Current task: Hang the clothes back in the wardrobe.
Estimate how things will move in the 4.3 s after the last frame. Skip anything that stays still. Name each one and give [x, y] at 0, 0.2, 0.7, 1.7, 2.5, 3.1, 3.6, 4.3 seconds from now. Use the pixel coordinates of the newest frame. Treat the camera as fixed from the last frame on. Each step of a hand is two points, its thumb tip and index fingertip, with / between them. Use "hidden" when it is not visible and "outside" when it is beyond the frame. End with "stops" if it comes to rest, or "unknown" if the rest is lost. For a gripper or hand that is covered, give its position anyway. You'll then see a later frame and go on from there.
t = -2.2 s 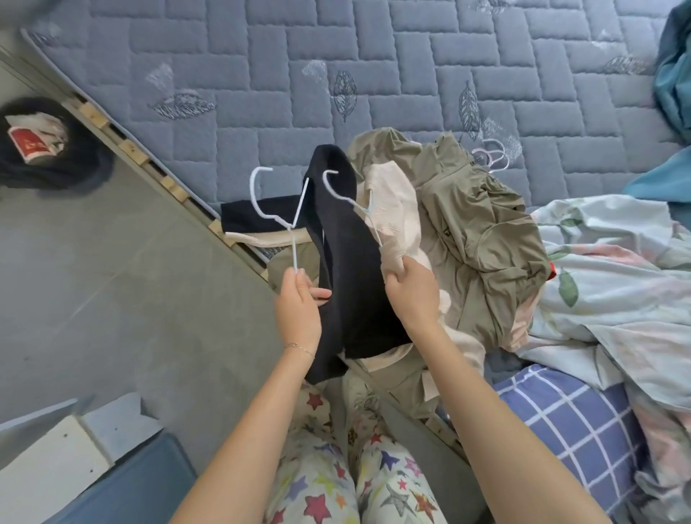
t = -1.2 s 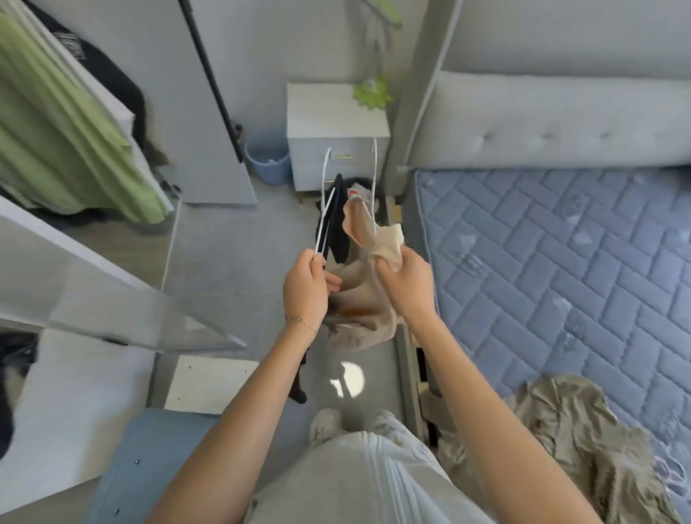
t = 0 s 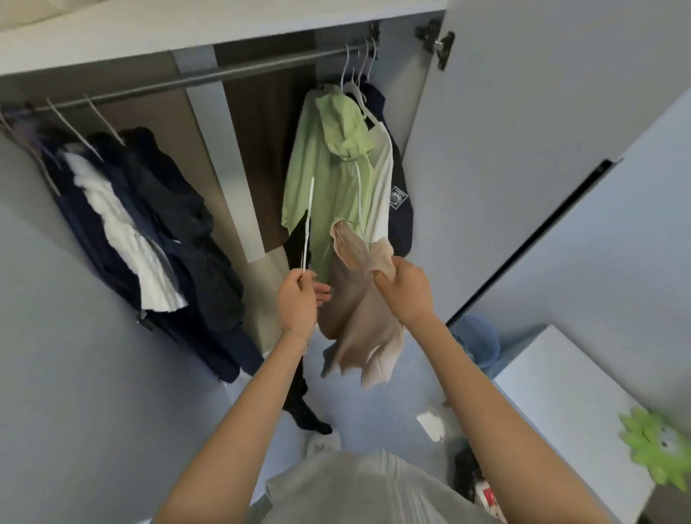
black top on hanger: [297, 378] [288, 355] [298, 264] [290, 242] [326, 230] [314, 186] [314, 186] hidden
cream top on hanger: [362, 308] [351, 271] [347, 202] [344, 185] [352, 182] [352, 182] [352, 182] hidden
left hand: [304, 270]/[315, 274] [297, 233]/[307, 236] [295, 170]/[305, 170] [297, 121]/[307, 121] [336, 124]/[342, 131] [278, 215]/[260, 209] [202, 373]/[165, 373] outside
right hand: [379, 269]/[388, 279] [368, 224]/[378, 232] [354, 143]/[358, 146] [357, 126]/[362, 132] [372, 126]/[367, 116] [305, 178]/[294, 164] [223, 313]/[194, 293] outside

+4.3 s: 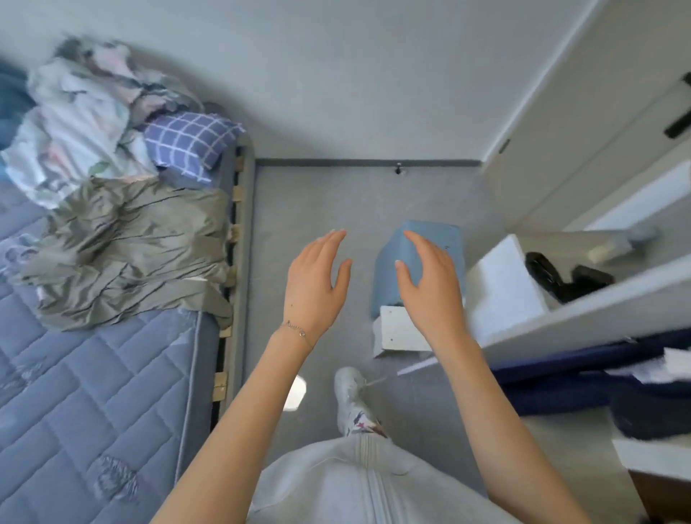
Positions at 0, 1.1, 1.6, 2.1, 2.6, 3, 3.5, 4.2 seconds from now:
olive jacket on hanger: [130, 254] [130, 254] [130, 254] [130, 254] [130, 254] [134, 248] [136, 244] [140, 240]
left hand: [344, 260]/[340, 235] [51, 185]/[16, 177] [9, 178]/outside [54, 218]/[30, 225] [73, 243]/[52, 249] [71, 235]/[57, 245] [78, 233]/[71, 243] [93, 250]/[95, 247]
right hand: [401, 260]/[408, 231] [108, 128]/[83, 105] [52, 122]/[24, 108] [69, 196]/[48, 198] [67, 231]/[53, 227] [77, 226]/[79, 223] [87, 222]/[88, 220] [78, 214]/[70, 214]

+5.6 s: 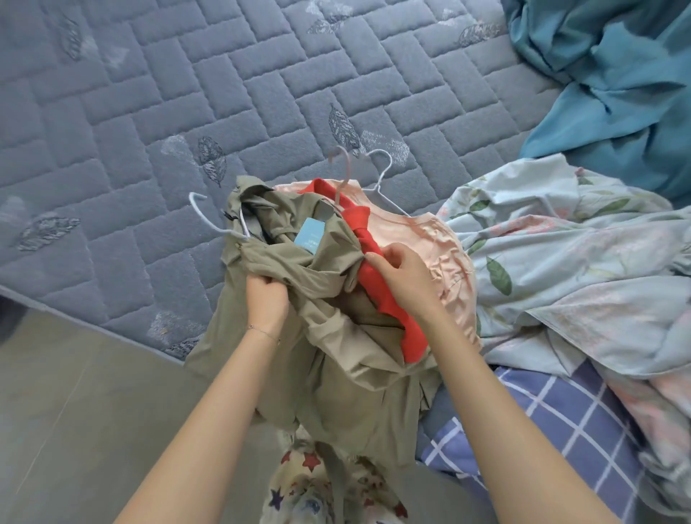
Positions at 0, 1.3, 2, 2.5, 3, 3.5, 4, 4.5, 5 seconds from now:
olive jacket on hanger: [313, 319] outside outside outside outside outside outside outside outside

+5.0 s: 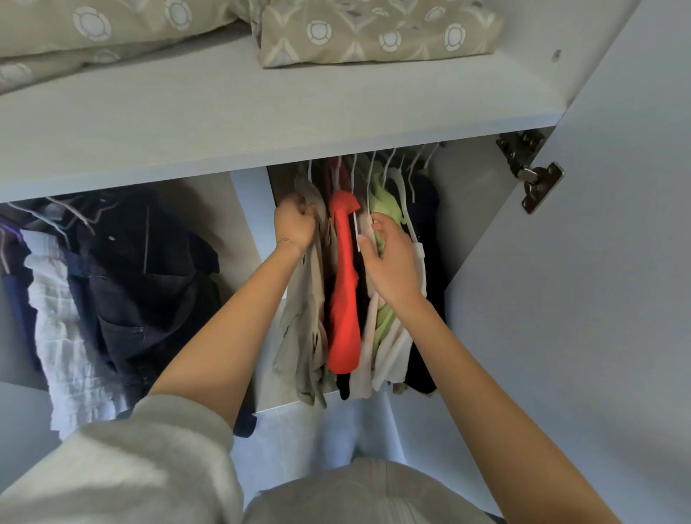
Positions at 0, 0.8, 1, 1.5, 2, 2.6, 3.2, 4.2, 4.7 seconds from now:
olive jacket on hanger: [306, 297] [326, 253] stops
left hand: [306, 208]/[302, 214] [243, 309]/[229, 288] [165, 389]/[141, 365] outside unknown
right hand: [363, 237]/[372, 215] [286, 293]/[288, 261] [233, 346]/[232, 311] outside unknown

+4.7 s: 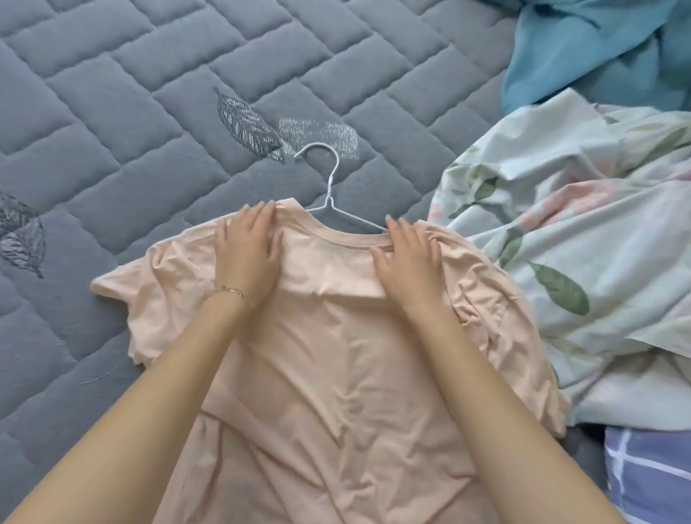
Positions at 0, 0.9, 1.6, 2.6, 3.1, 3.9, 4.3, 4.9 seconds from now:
pink T-shirt on hanger: [335, 367] outside hidden hidden hidden hidden hidden hidden
left hand: [276, 231]/[272, 206] outside unknown

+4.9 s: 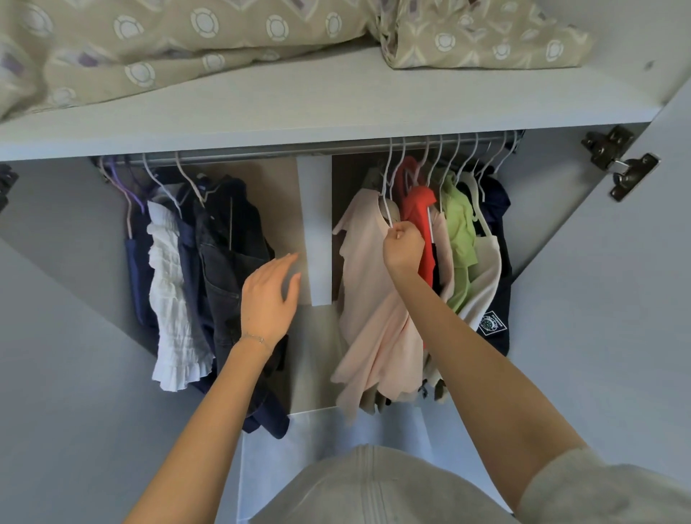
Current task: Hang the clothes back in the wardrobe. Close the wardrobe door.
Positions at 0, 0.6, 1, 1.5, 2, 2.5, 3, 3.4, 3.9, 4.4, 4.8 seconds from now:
glossy white wardrobe door: [65, 389] [65, 389] [65, 389] [65, 389] [65, 389] [65, 389] [8, 303] [86, 282] [177, 217] [167, 159] [171, 140]
left hand: [296, 275]/[294, 257] [296, 278]/[292, 263] [272, 311]/[269, 283] [223, 477]/[205, 426] outside unknown
right hand: [398, 234]/[389, 234] [395, 247]/[399, 237] [360, 309]/[370, 274] [337, 461]/[345, 403] outside unknown

